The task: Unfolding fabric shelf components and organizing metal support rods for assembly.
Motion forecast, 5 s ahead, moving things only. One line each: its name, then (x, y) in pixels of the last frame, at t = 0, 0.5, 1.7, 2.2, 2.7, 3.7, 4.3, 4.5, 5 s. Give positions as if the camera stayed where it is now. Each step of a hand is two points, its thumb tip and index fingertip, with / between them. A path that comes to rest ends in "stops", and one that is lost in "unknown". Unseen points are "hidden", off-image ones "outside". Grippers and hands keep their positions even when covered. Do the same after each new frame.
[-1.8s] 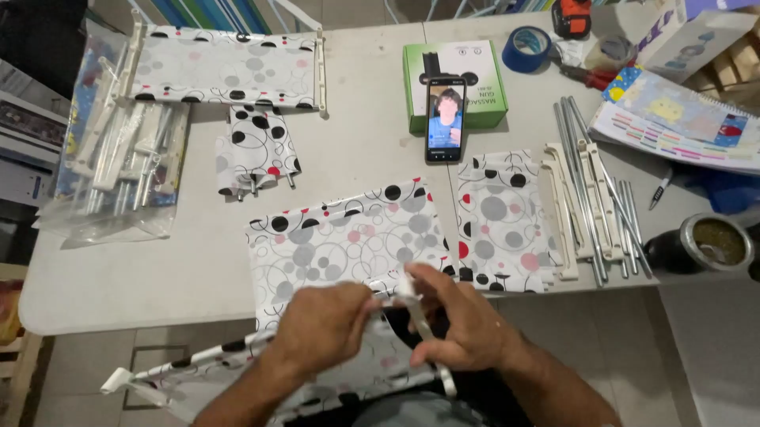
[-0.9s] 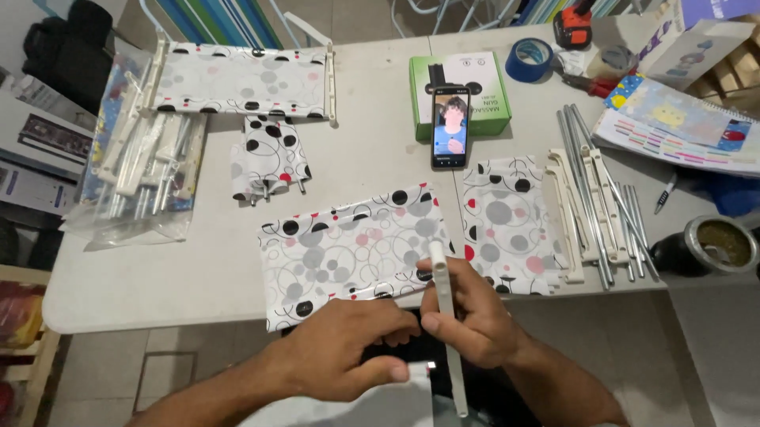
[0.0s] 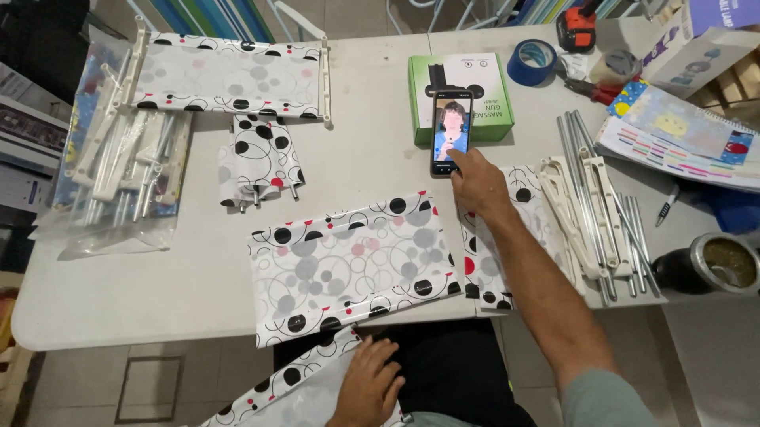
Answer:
circle-patterned fabric shelf panel: (297, 394) (298, 388) (301, 404) (332, 294) (352, 273) stops
cream plastic side bracket: hidden (192, 414) hidden hidden outside (364, 274) (367, 272) (387, 257) (275, 313)
long metal rod: hidden hidden hidden hidden (312, 375) (606, 378) (605, 383) (607, 393) (626, 186)
long metal rod: hidden hidden hidden hidden (90, 291) (451, 136) (479, 148) (466, 135) (368, 152)
left hand: (401, 378)/(398, 369) (388, 393)/(387, 382) unknown
right hand: (456, 174)/(450, 155) (398, 351)/(414, 355) (393, 383)/(397, 375) (425, 234)/(428, 223) (422, 269)/(431, 237) (526, 342)/(482, 346) (571, 316)/(521, 332) (575, 321)/(526, 332) (628, 257)/(635, 230)

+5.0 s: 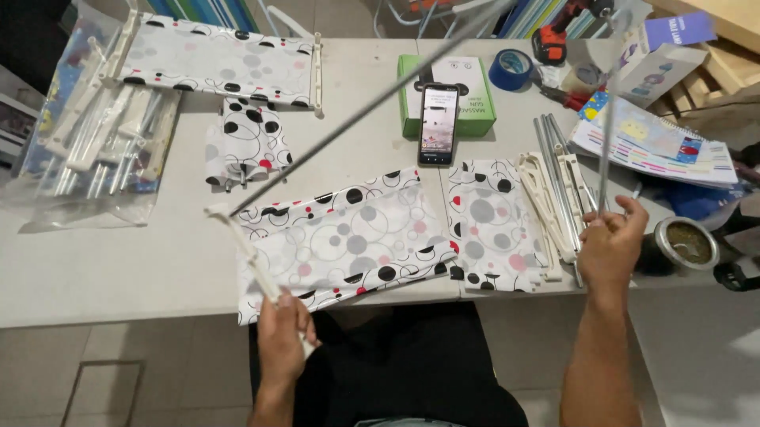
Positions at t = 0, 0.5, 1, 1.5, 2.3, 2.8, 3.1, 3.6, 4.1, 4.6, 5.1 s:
cream plastic side bracket: (264, 279) (318, 296) (408, 344) (402, 346) (297, 366) (354, 365) (380, 340) (561, 192) stops
long metal rod: (609, 136) (560, 187) (560, 187) (560, 187) hidden hidden hidden hidden hidden hidden hidden
long metal rod: (368, 109) (503, 151) (571, 301) (571, 323) (584, 195) (574, 185) (576, 184) hidden hidden hidden hidden
left hand: (286, 292)/(297, 290) (339, 314)/(346, 328) (413, 320)/(399, 280) (392, 291)/(398, 284) (284, 314)/(297, 315) (358, 298)/(368, 298) (361, 266)/(374, 264) (365, 289)/(367, 275) (331, 305)/(337, 298) (281, 203)/(274, 192) (295, 147)/(283, 135)
right hand: (606, 225)/(612, 200) (535, 237)/(540, 217) (499, 300)/(472, 296) (518, 304)/(482, 333) (595, 229)/(601, 218) (571, 230)/(584, 229) (461, 304)/(454, 287) (566, 228)/(576, 219) (491, 248)/(500, 236) (460, 264)/(470, 259) (459, 261)/(469, 257)

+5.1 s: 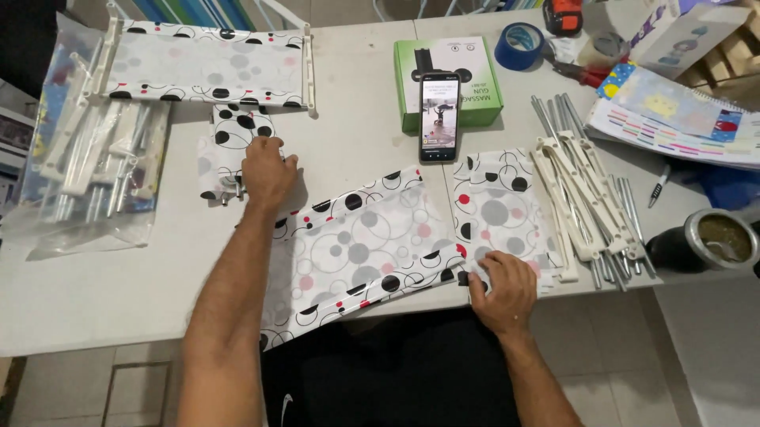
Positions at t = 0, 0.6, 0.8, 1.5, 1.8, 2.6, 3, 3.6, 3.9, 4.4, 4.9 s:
circle-patterned fabric shelf panel: (204, 64) (215, 51) (214, 45) (187, 280) (226, 324) (247, 381) (253, 381) (250, 391) (253, 394) (253, 393) (246, 410)
cream plastic side bracket: (310, 70) (314, 63) (311, 56) (388, 268) (432, 293) (424, 338) (441, 395) (431, 378) (433, 380) (432, 382) (445, 389)
cream plastic side bracket: (103, 61) (126, 34) (136, 12) outside (9, 371) (117, 410) (129, 405) (129, 420) (138, 418) (137, 417) outside
left hand: (292, 156)/(278, 144) (246, 85)/(253, 101) (244, 80)/(242, 87) (290, 337)/(299, 333) (351, 370)/(358, 370) (385, 335)/(378, 325) (385, 349)/(387, 337) (394, 343)/(388, 347) (404, 347)/(389, 354) (403, 351)/(387, 354) (392, 348)/(385, 351)
right hand: (469, 270)/(481, 265) (476, 267)/(482, 259) (475, 267)/(482, 259) (423, 316)/(414, 259) (414, 291)/(409, 282) (421, 350)/(433, 281) (394, 378)/(380, 331) (395, 375)/(396, 332) (395, 378)/(402, 339) (392, 376)/(403, 342) (390, 366)/(428, 350)

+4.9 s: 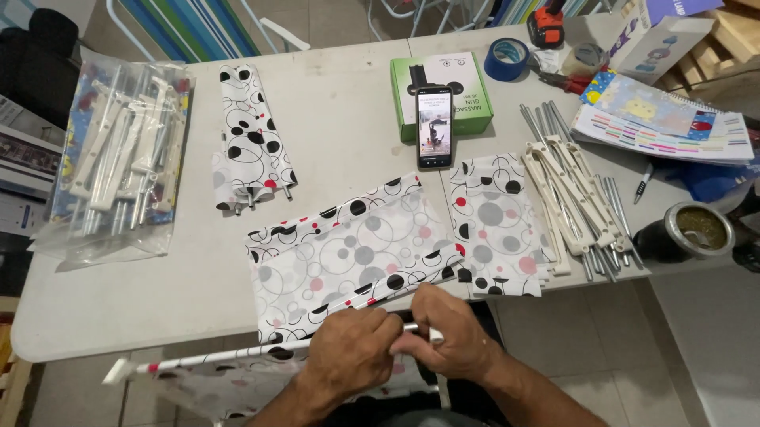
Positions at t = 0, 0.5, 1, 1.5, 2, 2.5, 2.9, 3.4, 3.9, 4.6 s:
circle-patterned fabric shelf panel: (267, 380) (310, 325) (282, 331) (249, 375) (233, 383) (234, 395) (232, 389) (233, 367) (213, 380) (179, 400)
cream plastic side bracket: (439, 362) (404, 254) (444, 310) (462, 385) (468, 358) (457, 365) (451, 379) (460, 358) (492, 330) (586, 187)
cream plastic side bracket: (160, 394) (145, 368) (146, 363) (119, 370) (30, 412) outside outside (23, 389) outside outside
left hand: (394, 335)/(387, 338) (352, 193)/(344, 220) (420, 373)/(399, 351) (452, 401)/(435, 364) (470, 404)/(421, 387) (433, 366)/(414, 363) (420, 356)/(408, 350) (431, 373)/(416, 360) (412, 343)/(372, 343) (353, 330)/(319, 336)
right hand: (391, 346)/(425, 332) (448, 406)/(431, 330) (423, 371)/(427, 342) outside/(467, 418) (447, 424)/(459, 381) (431, 390)/(439, 345) (422, 384)/(436, 329) (416, 394)/(457, 359) (511, 327)/(533, 323) (584, 226)/(594, 222)

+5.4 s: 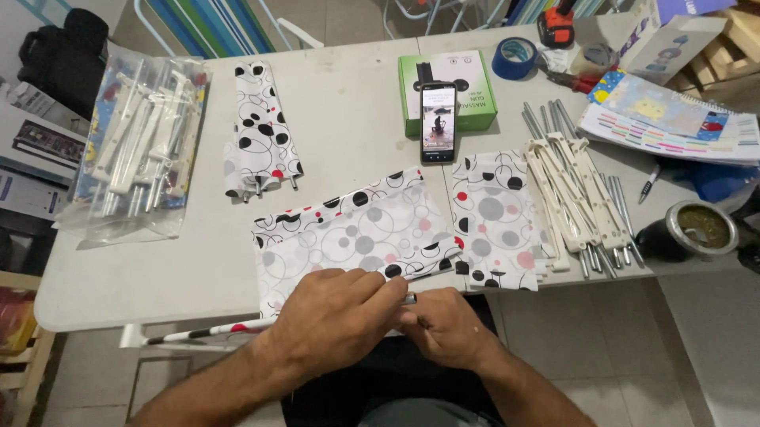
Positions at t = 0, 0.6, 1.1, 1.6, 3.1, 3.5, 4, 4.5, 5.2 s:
circle-patterned fabric shelf panel: (261, 330) (385, 296) (368, 257) (353, 251) (343, 244) stops
cream plastic side bracket: (172, 343) (239, 321) (18, 394) hidden (326, 243) (321, 240) (327, 225) (347, 211) (343, 192)
long metal rod: hidden hidden (242, 383) hidden (426, 226) (417, 250) (541, 212) (565, 206) (565, 177)
long metal rod: hidden hidden (126, 292) (81, 356) (343, 88) (326, 93) (424, 65) (401, 59) (403, 45)
left hand: (407, 307)/(392, 294) (232, 334)/(256, 323) (88, 360)/(101, 367) (60, 411)/outside (312, 228)/(327, 232) (308, 229)/(323, 233) (326, 218)/(339, 218) (365, 229)/(386, 236) (376, 214)/(389, 221)
right hand: (403, 320)/(421, 325) (516, 295)/(514, 294) (457, 204)/(460, 220) (429, 210)/(446, 204) (408, 213)/(419, 188) (426, 157)/(430, 130) (412, 242)/(386, 240) (495, 234)/(454, 257) (514, 210)/(467, 234)

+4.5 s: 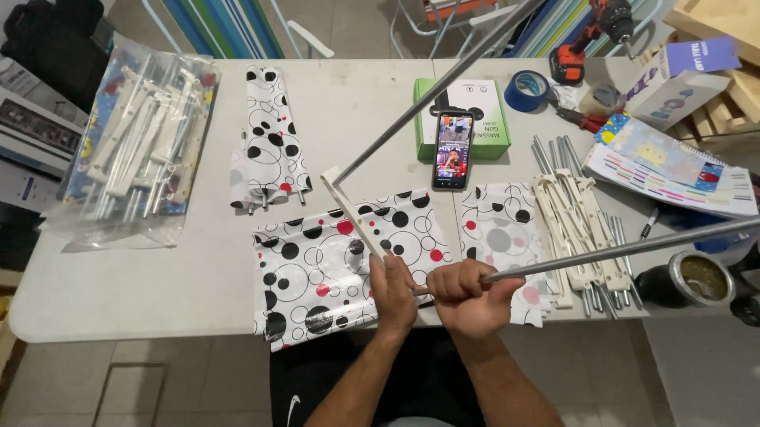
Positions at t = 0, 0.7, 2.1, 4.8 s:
cream plastic side bracket: (366, 235) (367, 218) (286, 262) (472, 308)
long metal rod: (594, 255) (602, 230) (641, 150) (583, 212)
long metal rod: (437, 89) (446, 80) (384, 107) (621, 310)
left hand: (383, 255)/(403, 262) (401, 244)/(411, 251) (306, 278)/(317, 285) (527, 424)/(523, 415)
right hand: (523, 277)/(476, 294) (547, 257)/(494, 274) (611, 238)/(618, 220) (546, 286)/(530, 271)

